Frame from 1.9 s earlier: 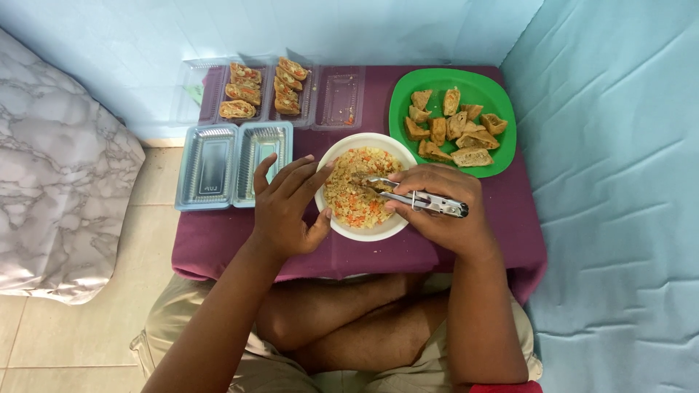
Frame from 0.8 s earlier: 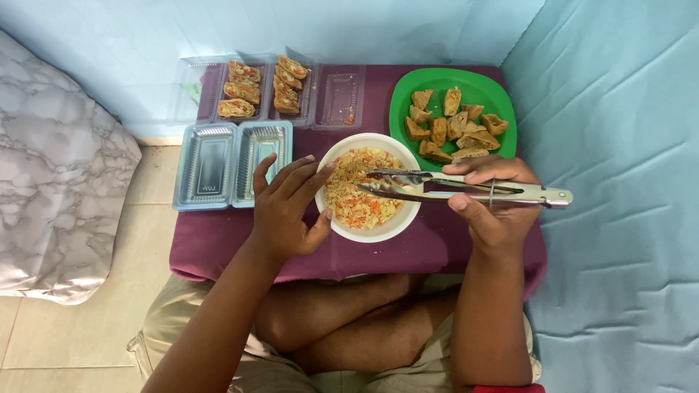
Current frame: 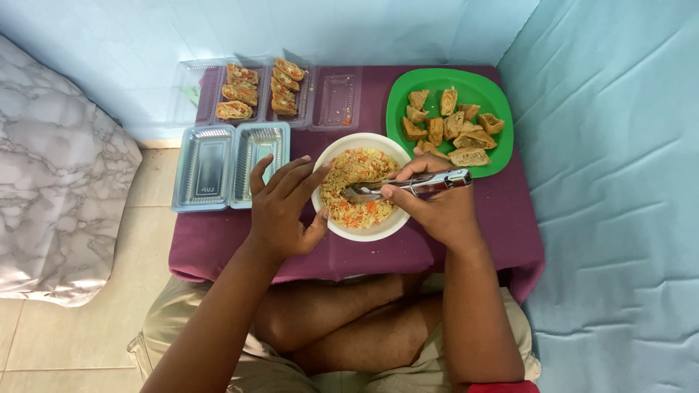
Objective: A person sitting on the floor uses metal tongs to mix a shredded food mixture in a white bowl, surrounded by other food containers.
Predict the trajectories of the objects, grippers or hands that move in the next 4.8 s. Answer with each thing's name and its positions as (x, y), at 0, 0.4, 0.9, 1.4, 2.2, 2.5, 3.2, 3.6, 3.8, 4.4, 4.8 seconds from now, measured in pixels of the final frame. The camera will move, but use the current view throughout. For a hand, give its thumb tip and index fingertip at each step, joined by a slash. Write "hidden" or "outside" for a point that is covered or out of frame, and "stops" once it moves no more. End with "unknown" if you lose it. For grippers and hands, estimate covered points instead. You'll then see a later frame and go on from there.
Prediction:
metal tongs: (408, 186) (413, 179) (428, 174) (434, 172) (449, 182) (452, 189) (450, 199) stops
right hand: (383, 190)/(405, 185) (394, 177)/(413, 174) (419, 162)/(437, 166) (434, 160)/(448, 162) (438, 191)/(463, 173) (433, 199)/(457, 191) (421, 207)/(447, 201) (423, 211)/(450, 194) (426, 205)/(452, 199) (424, 209)/(453, 193) (424, 200)/(451, 201)

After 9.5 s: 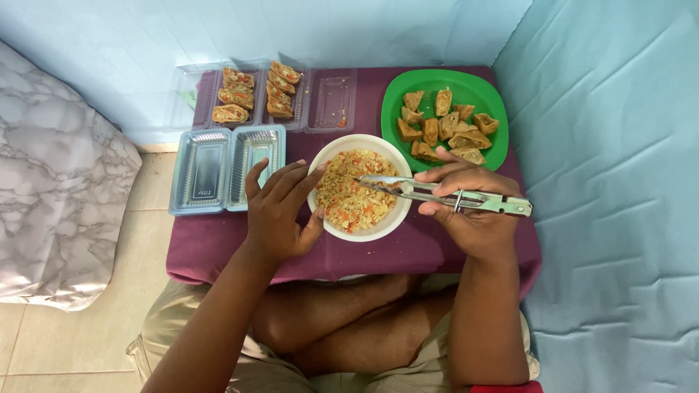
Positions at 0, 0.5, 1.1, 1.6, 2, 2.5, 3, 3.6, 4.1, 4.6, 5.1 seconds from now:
metal tongs: (443, 195) (441, 190) (440, 196) (407, 199) (408, 205) (403, 193) (413, 189) (438, 179) (445, 182) (409, 191) (411, 184)
right hand: (415, 203)/(438, 196) (413, 203)/(438, 186) (411, 213)/(429, 181) (383, 210)/(394, 195) (384, 219)/(395, 202) (379, 204)/(390, 187) (384, 200)/(403, 191) (430, 185)/(451, 175) (442, 190)/(462, 174) (383, 210)/(400, 190) (383, 198)/(403, 183)

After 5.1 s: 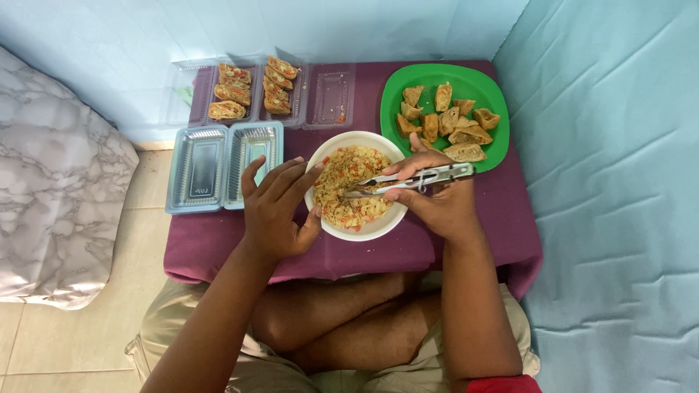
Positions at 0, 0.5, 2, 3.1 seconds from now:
metal tongs: (410, 180) (436, 170) (430, 174) (405, 175)
right hand: (381, 194)/(401, 179) (427, 171)/(450, 163) (410, 180)/(435, 167) (374, 187)/(397, 171)

